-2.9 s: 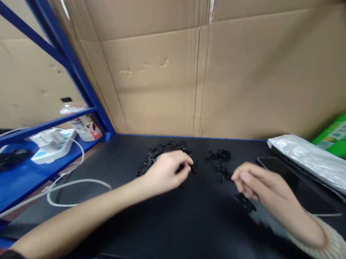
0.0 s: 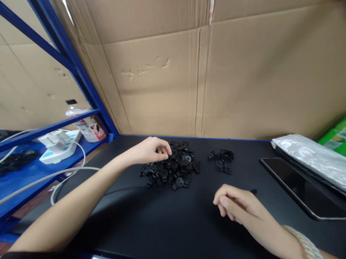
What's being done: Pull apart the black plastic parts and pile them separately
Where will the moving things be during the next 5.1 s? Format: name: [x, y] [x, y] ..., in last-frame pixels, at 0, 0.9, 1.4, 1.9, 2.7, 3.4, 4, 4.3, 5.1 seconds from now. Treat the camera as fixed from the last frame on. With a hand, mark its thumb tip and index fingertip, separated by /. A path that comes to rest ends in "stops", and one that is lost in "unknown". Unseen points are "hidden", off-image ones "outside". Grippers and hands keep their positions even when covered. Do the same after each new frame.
black plastic disc clip: [223, 166] [225, 163] [225, 180] [216, 203] [213, 204] [180, 165] hidden hidden hidden
black plastic disc clip: [228, 155] [228, 155] [228, 155] [228, 155] [228, 155] [228, 155] [228, 155] [231, 157] [214, 192]
left hand: [167, 155]/[170, 156] [208, 213]/[220, 219] [216, 201]/[218, 198] [220, 198]/[212, 209] [212, 194]/[210, 212] [186, 169]/[192, 167] [209, 217]/[222, 221] [209, 217]/[221, 222] [208, 200]/[212, 188]
right hand: [218, 195]/[216, 208] [230, 168]/[221, 159] [231, 177]/[229, 172] [213, 195]/[214, 198] [214, 193]/[225, 213] [223, 189]/[224, 208] [238, 158]/[230, 155] [241, 156]/[233, 155] [220, 186]/[228, 188]

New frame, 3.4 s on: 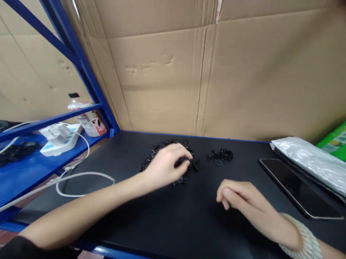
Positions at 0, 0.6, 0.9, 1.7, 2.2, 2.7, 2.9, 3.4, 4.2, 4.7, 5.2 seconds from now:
black plastic disc clip: [227, 155] [227, 155] [231, 156] [214, 188] [211, 190] [214, 200] [215, 201] [215, 201] [169, 153] hidden hidden
black plastic disc clip: hidden hidden hidden [235, 165] [235, 165] [235, 165] [235, 165] [235, 165] [235, 165] [238, 165] [233, 172]
left hand: [187, 166]/[192, 164] [208, 213]/[220, 217] [208, 213]/[219, 217] [207, 196]/[211, 185] [204, 189]/[207, 185] [213, 195]/[210, 199] [213, 197]/[209, 199] [217, 196]/[210, 201] [173, 157]/[171, 158] [211, 215]/[216, 220] [215, 204]/[217, 199]
right hand: [222, 186]/[223, 204] [237, 157]/[230, 154] [240, 156]/[233, 155] [219, 183]/[227, 185] [215, 201]/[216, 187] [213, 192]/[219, 197] [213, 189]/[221, 198] [213, 188]/[222, 200] [225, 177]/[222, 195] [238, 160]/[236, 161] [228, 166]/[232, 168]

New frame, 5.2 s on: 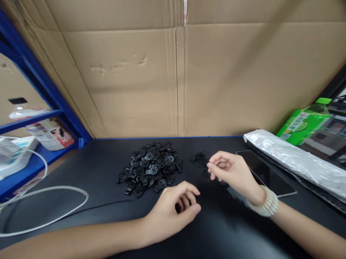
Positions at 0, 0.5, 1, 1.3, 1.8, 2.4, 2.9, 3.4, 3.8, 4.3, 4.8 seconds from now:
black plastic disc clip: [211, 170] [189, 186] [194, 199] [193, 201] [193, 202] [191, 201] [148, 156] hidden hidden hidden hidden
black plastic disc clip: hidden hidden hidden hidden hidden hidden [200, 162] [200, 162] [204, 163] [187, 182] [192, 198]
left hand: [197, 206]/[199, 200] [188, 188]/[185, 192] [193, 196]/[190, 200] [192, 194]/[191, 203] [193, 195]/[191, 205] [190, 191]/[190, 200] [155, 154]/[158, 157] [190, 213]/[202, 213] [191, 211]/[201, 209] [184, 178]/[179, 181] [193, 192]/[191, 198]
right hand: [207, 166]/[210, 167] [198, 197]/[196, 186] [195, 199]/[203, 203] [193, 197]/[199, 199] [192, 198]/[205, 204] [193, 193]/[199, 202] [197, 185]/[198, 196] [220, 153]/[216, 154] [212, 165]/[202, 159] [204, 198]/[192, 196] [198, 210]/[202, 211]

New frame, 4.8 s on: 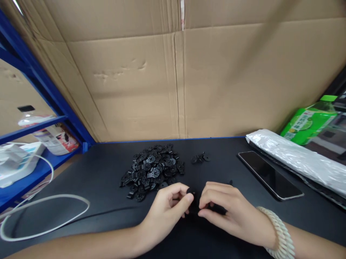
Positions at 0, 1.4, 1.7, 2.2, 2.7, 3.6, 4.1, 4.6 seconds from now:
black plastic disc clip: [195, 201] [195, 206] [196, 206] [154, 163] hidden hidden hidden hidden
black plastic disc clip: [205, 157] [205, 157] [205, 157] [205, 157] [205, 157] [195, 197] [193, 204] [194, 207]
left hand: [195, 195]/[193, 201] [194, 195]/[192, 212] [193, 195]/[193, 212] [163, 164]/[166, 165] [194, 222]/[204, 223] [197, 209]/[196, 190] [197, 202]/[193, 197] [195, 201]/[193, 199]
right hand: [200, 213]/[204, 215] [197, 196]/[205, 206] [196, 196]/[205, 206] [199, 188]/[201, 200] [215, 162]/[209, 160] [200, 202]/[199, 202] [193, 198]/[199, 207] [194, 199]/[201, 212]

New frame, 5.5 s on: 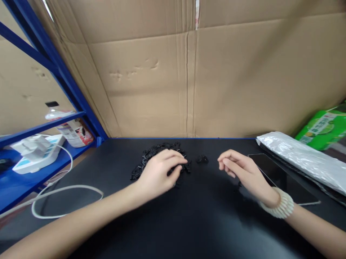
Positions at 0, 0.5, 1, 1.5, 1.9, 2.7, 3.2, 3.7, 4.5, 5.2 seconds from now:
black plastic disc clip: [202, 160] [208, 159] [201, 185] [196, 199] [197, 203] [161, 171] hidden hidden hidden hidden
bunch of thin black plastic rings: [240, 192] [240, 192] [240, 192] [240, 192] [240, 192] [245, 194] [249, 195] [213, 207] [183, 217] hidden
left hand: [180, 167]/[188, 164] [203, 220]/[219, 223] [203, 202]/[195, 178] [197, 194]/[195, 191] [200, 197]/[197, 198] [167, 172]/[173, 169] [221, 256]/[231, 255] [204, 236]/[206, 214] [170, 223]/[182, 222] [182, 231]/[191, 214]
right hand: [223, 159]/[220, 164] [211, 159]/[202, 161] [204, 183]/[206, 180] [194, 201]/[200, 206] [199, 194]/[202, 212] [236, 177]/[225, 183] [245, 207]/[237, 183] [213, 210]/[224, 215] [182, 222]/[166, 213] [191, 238]/[169, 199]

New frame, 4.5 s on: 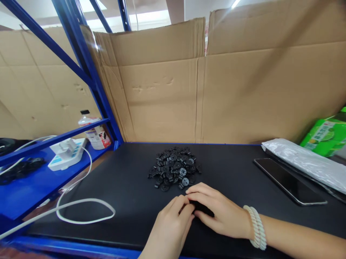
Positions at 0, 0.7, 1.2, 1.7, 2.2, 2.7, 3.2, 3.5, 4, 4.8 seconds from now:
bunch of thin black plastic rings: [199, 206] hidden hidden hidden hidden hidden hidden [217, 185] [221, 172] [225, 158]
left hand: [188, 212]/[198, 212] [198, 220]/[205, 205] [210, 236]/[207, 202] [203, 227]/[207, 204] [194, 221]/[194, 190] [194, 206]/[193, 199] [216, 201]/[216, 195] [220, 190]/[219, 182] [221, 195]/[219, 187] [217, 207]/[226, 194]
right hand: [198, 211]/[184, 203] [207, 227]/[185, 193] [199, 231]/[180, 198] [198, 231]/[180, 196] [200, 232]/[183, 195] [209, 208]/[191, 185] [217, 176]/[210, 175] [215, 170]/[210, 176] [212, 180]/[206, 190] [228, 166]/[219, 155]

